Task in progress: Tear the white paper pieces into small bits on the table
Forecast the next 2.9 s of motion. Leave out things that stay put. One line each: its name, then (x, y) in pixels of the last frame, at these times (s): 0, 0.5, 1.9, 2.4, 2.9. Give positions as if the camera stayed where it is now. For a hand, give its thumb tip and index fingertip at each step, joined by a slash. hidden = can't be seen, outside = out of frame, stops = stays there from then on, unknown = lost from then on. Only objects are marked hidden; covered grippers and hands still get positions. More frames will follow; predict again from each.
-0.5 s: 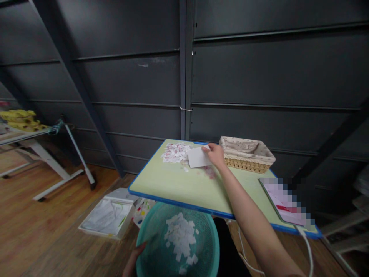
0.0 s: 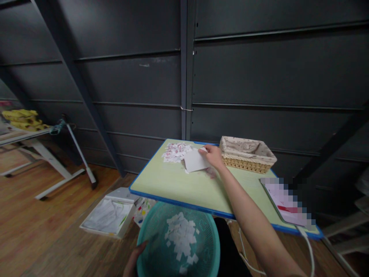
small white paper scrap: (187, 172) (186, 179) hidden hidden hidden

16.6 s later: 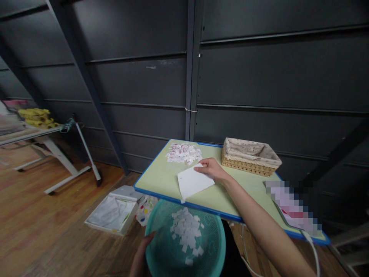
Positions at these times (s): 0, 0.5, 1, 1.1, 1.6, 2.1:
white plastic scraper card: (194, 182) (209, 163) (206, 166) (207, 166) (204, 170) (195, 183)
small white paper scrap: hidden (194, 173) (193, 177) (193, 178) (191, 184) (185, 204)
right hand: (195, 170)/(198, 171) (214, 153)/(214, 156) (209, 157)/(210, 159) (209, 157)/(210, 159) (205, 160)/(207, 162) (197, 171)/(200, 172)

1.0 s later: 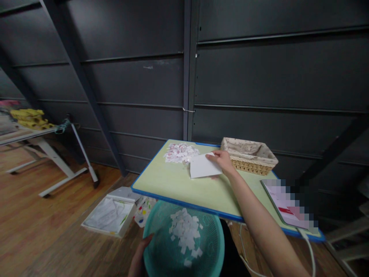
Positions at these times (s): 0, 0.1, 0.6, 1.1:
white plastic scraper card: (204, 166) (205, 165) (202, 170) (193, 183)
small white paper scrap: (192, 177) (191, 178) (189, 184) (183, 204)
right hand: (207, 157)/(208, 158) (207, 157)/(208, 158) (203, 160)/(205, 162) (195, 171)/(198, 172)

